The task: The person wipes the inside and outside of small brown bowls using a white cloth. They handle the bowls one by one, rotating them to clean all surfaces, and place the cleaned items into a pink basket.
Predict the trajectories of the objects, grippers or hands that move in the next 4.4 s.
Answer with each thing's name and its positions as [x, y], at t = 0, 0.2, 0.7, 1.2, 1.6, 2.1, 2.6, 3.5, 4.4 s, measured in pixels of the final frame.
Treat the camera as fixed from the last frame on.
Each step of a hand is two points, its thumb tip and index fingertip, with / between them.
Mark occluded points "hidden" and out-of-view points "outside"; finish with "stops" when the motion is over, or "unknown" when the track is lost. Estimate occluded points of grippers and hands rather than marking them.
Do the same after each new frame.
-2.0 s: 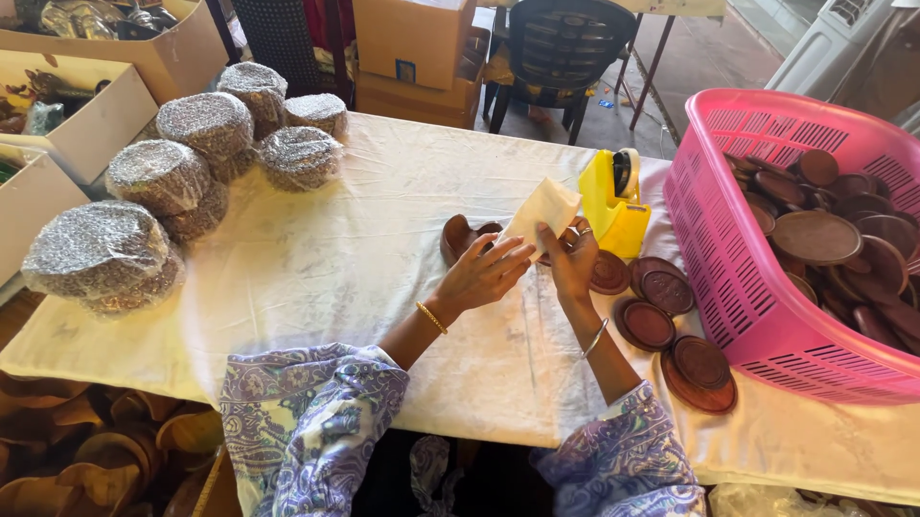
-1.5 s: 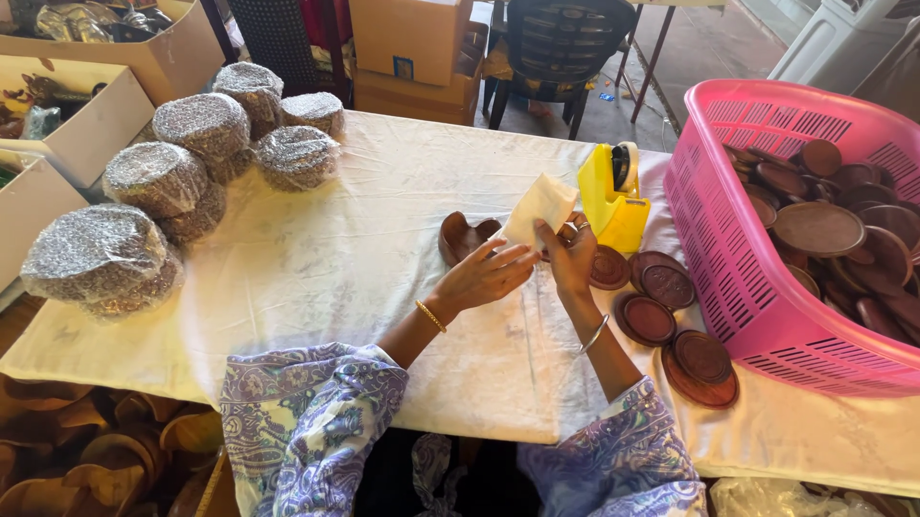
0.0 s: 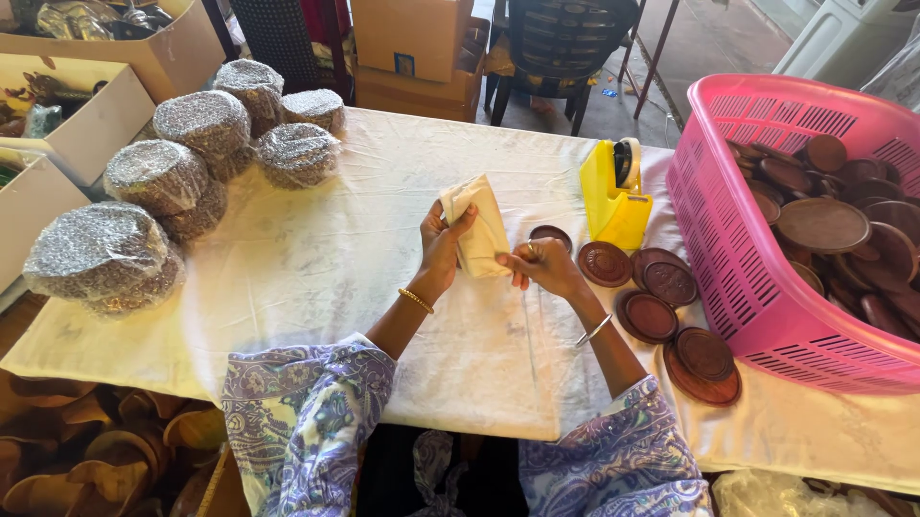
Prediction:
white cloth: [477, 225] [486, 233] [559, 219] [498, 234] [522, 238] [511, 235] [533, 241] [511, 237] [504, 222]
notched brown wooden bowl: hidden hidden [488, 240] [482, 235] [508, 256] [505, 258] [520, 253] [517, 252] [504, 249]
left hand: [474, 207]/[469, 195] [483, 214]/[482, 205] [497, 263]/[474, 233] [495, 268]/[502, 246] [514, 267]/[505, 262] [517, 282]/[515, 273] [522, 278]/[519, 269] [527, 274]/[525, 268] [519, 276]/[518, 267]
right hand: [501, 256]/[511, 267] [509, 235]/[519, 225] [562, 219]/[570, 214] [502, 262]/[513, 248] [527, 233]/[517, 229] [519, 242]/[517, 227] [534, 219]/[532, 228] [520, 224]/[513, 232] [506, 248]/[498, 225]

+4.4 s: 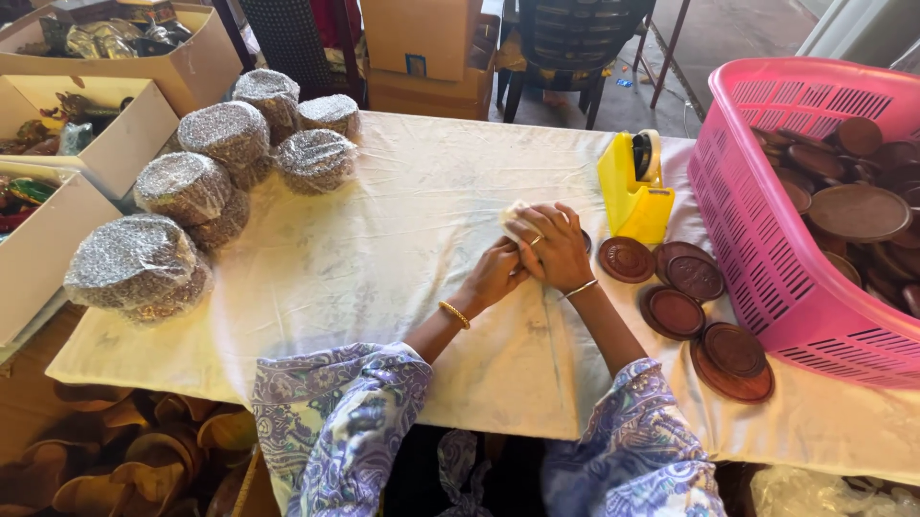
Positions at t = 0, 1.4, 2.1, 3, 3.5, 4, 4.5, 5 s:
white cloth: [513, 217] [543, 238] [506, 210] hidden hidden [506, 221] [510, 236] [514, 251]
left hand: [531, 270]/[529, 262] [524, 240]/[530, 256] [493, 235]/[505, 262] [508, 249]/[512, 267] [471, 227]/[514, 227] [535, 275]/[504, 271] [503, 240]/[536, 242] [461, 221]/[523, 211]
right hand: [517, 243]/[507, 220] [555, 219]/[553, 193] [501, 244]/[498, 216] [514, 226]/[501, 222] [537, 236]/[533, 215] [505, 241]/[496, 227] [565, 215]/[540, 207] [526, 238]/[527, 207]

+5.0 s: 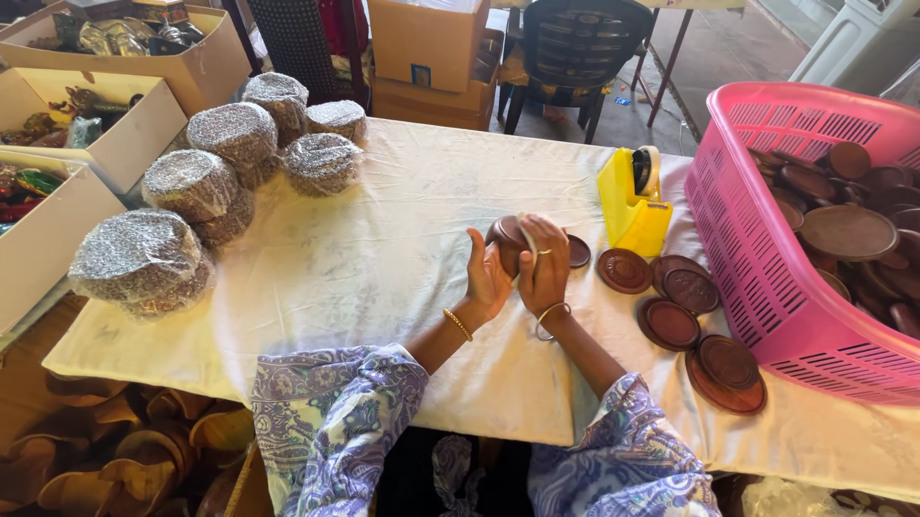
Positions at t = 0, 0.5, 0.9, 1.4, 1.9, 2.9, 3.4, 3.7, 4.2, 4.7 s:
white cloth: [515, 260] [517, 274] [555, 262] [545, 267] [541, 274] [502, 252] [500, 273] [497, 262] [508, 268] [490, 282]
notched brown wooden bowl: [510, 244] [519, 274] [535, 246] [530, 231] [504, 235] [473, 239] [481, 248] [485, 246] [499, 244] [483, 239]
left hand: [466, 228]/[526, 221] [508, 242]/[532, 241] [514, 237]/[543, 245] [551, 295]/[543, 228] [500, 271]/[470, 186] [467, 225]/[487, 193] [478, 228]/[497, 210] [470, 219]/[499, 220] [497, 226]/[508, 211] [472, 221]/[491, 220]
right hand: [529, 247]/[531, 217] [515, 238]/[509, 238] [566, 225]/[545, 228] [585, 217]/[543, 203] [554, 229]/[536, 229] [491, 276]/[488, 238] [508, 284]/[488, 267] [502, 302]/[487, 255] [513, 275]/[501, 241] [490, 289]/[487, 267]

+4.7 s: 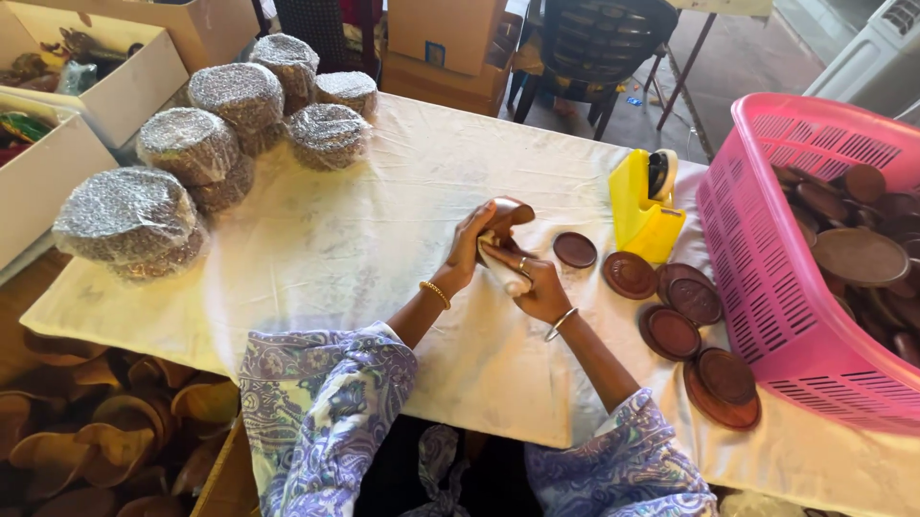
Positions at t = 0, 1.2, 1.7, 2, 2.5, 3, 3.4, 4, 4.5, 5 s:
white cloth: [503, 267] [703, 265] [734, 275] [697, 282] stops
notched brown wooden bowl: [505, 223] [493, 234] [493, 234] [493, 234] [493, 234] [495, 229] [496, 226] [495, 245] [490, 247] [479, 258]
left hand: [489, 205]/[506, 205] [442, 202]/[434, 173] unknown
right hand: [500, 274]/[498, 253] [716, 262]/[727, 242] [721, 294]/[736, 265] [702, 356]/[718, 317] [903, 479]/outside outside outside outside outside [750, 245]/[751, 198]

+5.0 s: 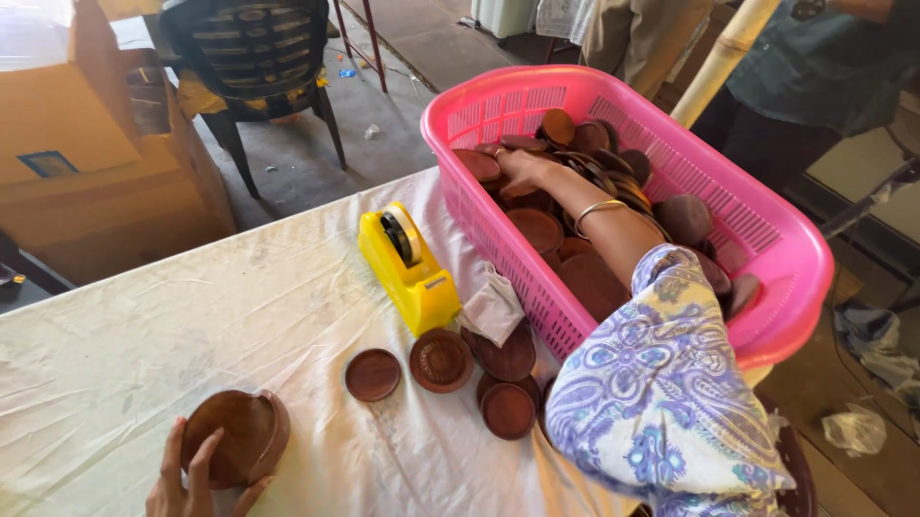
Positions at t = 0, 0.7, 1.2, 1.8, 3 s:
notched brown wooden bowl: [236, 437] [238, 434] [213, 429] [138, 442] [138, 442]
bunch of wooden coasters: hidden [505, 152] [521, 130] [283, 309] [346, 306]
left hand: [265, 470]/[213, 431] [257, 462]/[222, 429] [251, 460]/[200, 424] [302, 395]/[268, 344] [233, 394]/[210, 361]
right hand: [506, 196]/[484, 152] [525, 163]/[515, 137] [541, 140]/[534, 112] [305, 313]/[292, 286] [359, 277]/[361, 275]

